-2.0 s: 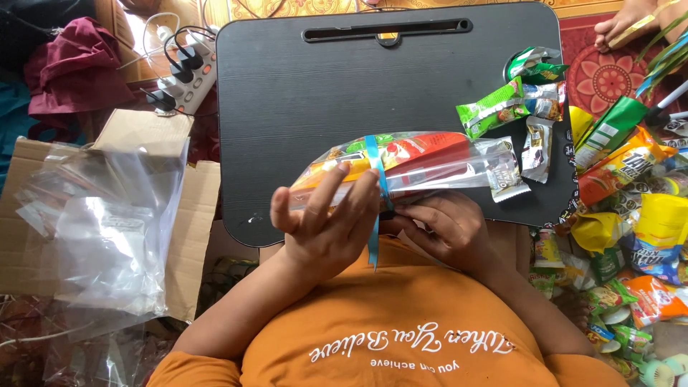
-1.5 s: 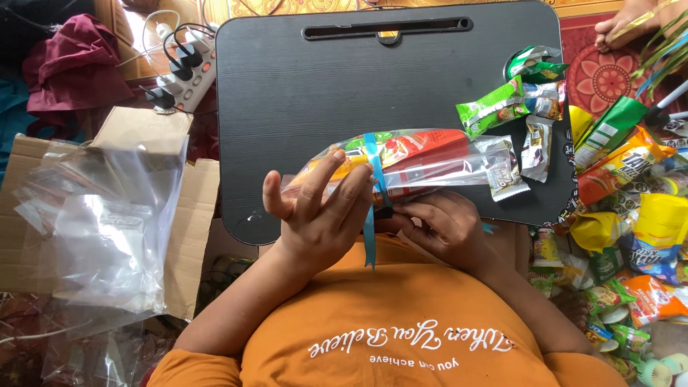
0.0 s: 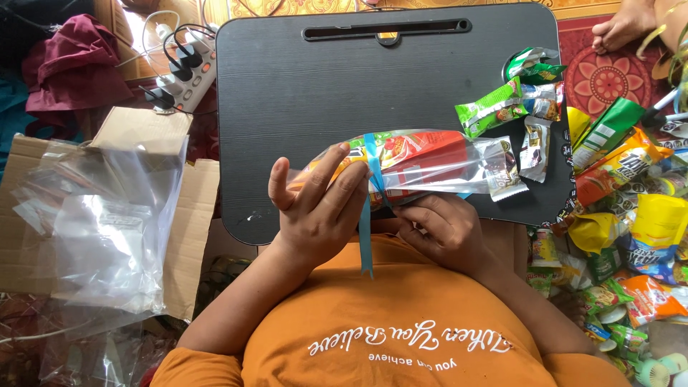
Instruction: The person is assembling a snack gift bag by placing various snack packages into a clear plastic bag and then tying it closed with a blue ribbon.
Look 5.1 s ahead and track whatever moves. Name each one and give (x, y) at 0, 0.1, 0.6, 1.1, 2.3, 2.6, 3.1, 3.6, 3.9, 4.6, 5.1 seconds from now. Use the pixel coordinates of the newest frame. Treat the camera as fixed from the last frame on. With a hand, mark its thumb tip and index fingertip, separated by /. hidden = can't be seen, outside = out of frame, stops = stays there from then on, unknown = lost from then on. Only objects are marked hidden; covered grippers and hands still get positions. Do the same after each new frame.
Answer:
left hand: (355, 166)/(367, 168) (354, 164)/(365, 166) (354, 164)/(367, 167) (358, 168)/(365, 172) (395, 235)/(397, 220) (385, 221)/(393, 204) (400, 226)/(405, 212) (394, 221)/(396, 210) (389, 207)/(386, 209) (400, 220)/(407, 206) (402, 214)/(405, 204)
right hand: (399, 215)/(400, 214) (400, 214)/(401, 214) (407, 218)/(405, 214) (406, 219)/(406, 207) (400, 223)/(398, 209) (402, 222)/(398, 211) (402, 223)/(398, 210) (403, 223)/(396, 206) (403, 220)/(389, 202) (402, 223)/(395, 201) (403, 222)/(399, 205)

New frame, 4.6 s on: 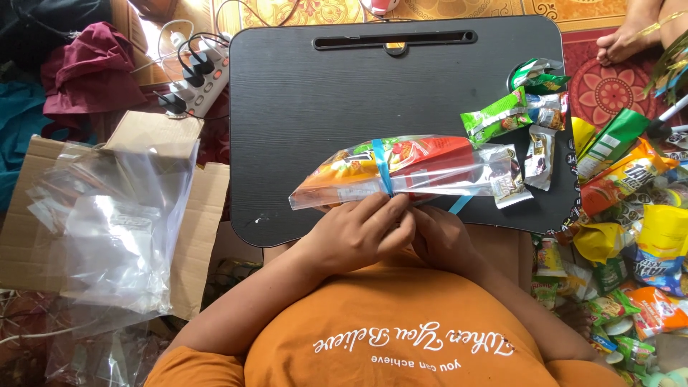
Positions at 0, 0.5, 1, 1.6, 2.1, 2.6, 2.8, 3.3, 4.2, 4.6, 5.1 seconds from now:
left hand: (404, 222)/(411, 208) (406, 216)/(409, 206) (405, 216)/(410, 207) (402, 220)/(403, 209) (400, 219)/(401, 211) (385, 213)/(401, 209) (388, 214)/(399, 213) (400, 229)/(398, 224) (401, 231)/(405, 223) (397, 230)/(402, 223) (400, 229)/(397, 225)
right hand: (406, 225)/(400, 203) (406, 224)/(403, 207) (415, 218)/(410, 213) (415, 225)/(410, 215) (413, 217)/(419, 205) (406, 212)/(401, 213) (406, 213)/(397, 214) (414, 207)/(403, 204) (398, 210)/(401, 207) (400, 212)/(401, 211) (408, 208)/(403, 206)

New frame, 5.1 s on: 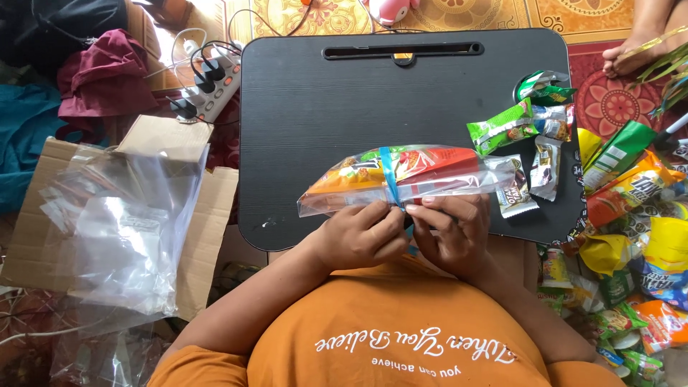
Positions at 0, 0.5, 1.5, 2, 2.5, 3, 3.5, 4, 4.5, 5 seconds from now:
left hand: (405, 232)/(402, 228) (399, 240)/(404, 234) (398, 233)/(400, 229) (397, 233)/(400, 230) (396, 234)/(400, 230) (396, 232)/(400, 230) (396, 234)/(398, 230) (397, 237)/(397, 232) (397, 237)/(397, 232) (385, 232)/(386, 232)
right hand: (413, 212)/(408, 209) (410, 213)/(402, 209) (411, 215)/(407, 204) (414, 215)/(413, 210) (414, 209)/(409, 211) (418, 216)/(414, 205) (423, 210)/(417, 207) (420, 213)/(417, 208) (427, 209)/(426, 206) (444, 201)/(442, 200)

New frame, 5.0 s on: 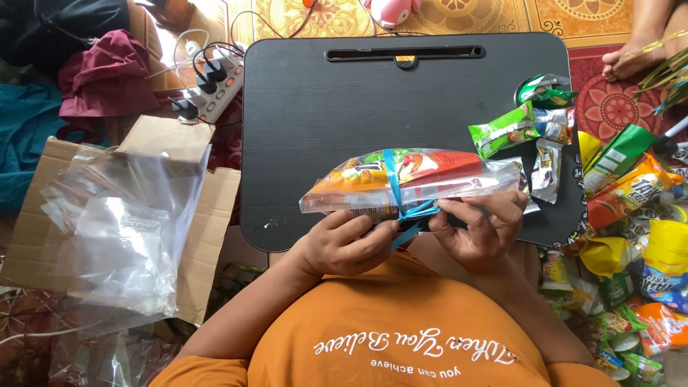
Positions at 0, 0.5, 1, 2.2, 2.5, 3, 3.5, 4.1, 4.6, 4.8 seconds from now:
left hand: (386, 233)/(387, 233) (371, 233)/(375, 227) (369, 232)/(374, 229) (377, 228)/(389, 246) (382, 227)/(391, 253) (377, 247)/(392, 253) (375, 254)/(395, 252) (374, 254)/(395, 253) (373, 247)/(395, 252) (375, 247)/(393, 252)
right hand: (445, 202)/(443, 201) (446, 203)/(450, 201) (447, 203)/(452, 200) (425, 225)/(442, 221) (417, 223)/(438, 229) (409, 218)/(414, 227) (409, 226)/(431, 206) (403, 229)/(434, 210) (416, 223)/(418, 221) (413, 222)/(440, 218)

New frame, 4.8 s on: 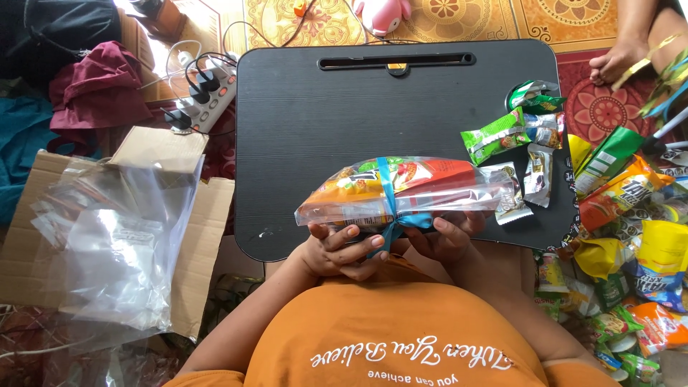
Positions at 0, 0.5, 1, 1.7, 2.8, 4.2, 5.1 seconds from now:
left hand: (371, 255)/(389, 259) (377, 245)/(387, 258) (380, 241)/(390, 255) (379, 233)/(388, 254) (378, 239)/(392, 253) (385, 258)/(388, 255) (386, 254)/(389, 248)
right hand: (408, 229)/(435, 225) (406, 236)/(444, 210) (407, 234)/(441, 209) (406, 235)/(440, 210) (404, 234)/(440, 211) (409, 241)/(423, 246) (425, 215)/(426, 214)

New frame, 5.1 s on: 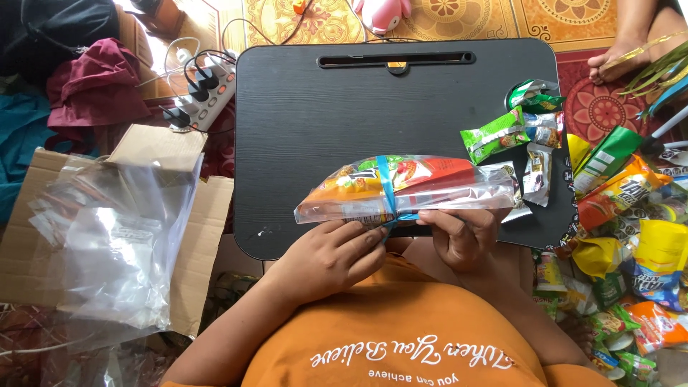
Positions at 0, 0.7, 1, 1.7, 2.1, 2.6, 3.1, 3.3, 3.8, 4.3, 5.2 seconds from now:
blue ribbon: (394, 215) (394, 216) (394, 216) (389, 204) (403, 208) (410, 216) (411, 220) (412, 225) (404, 226) (392, 217) (387, 205)
left hand: (384, 250)/(386, 244) (377, 245)/(381, 243) (379, 246)/(382, 242) (406, 241)/(411, 230) (410, 230)/(417, 219) (408, 228)/(406, 225) (412, 239)/(411, 227) (405, 237)/(409, 225) (388, 223)/(386, 234) (394, 219)/(387, 230) (397, 236)/(392, 230)
right hand: (423, 212)/(424, 212) (422, 213)/(430, 211) (423, 212)/(429, 210) (403, 231)/(406, 234) (411, 233)/(416, 243) (411, 249)/(415, 248) (415, 248)/(420, 245) (431, 238)/(440, 231) (440, 231)/(431, 231) (412, 240)/(408, 232) (400, 218)/(397, 215)

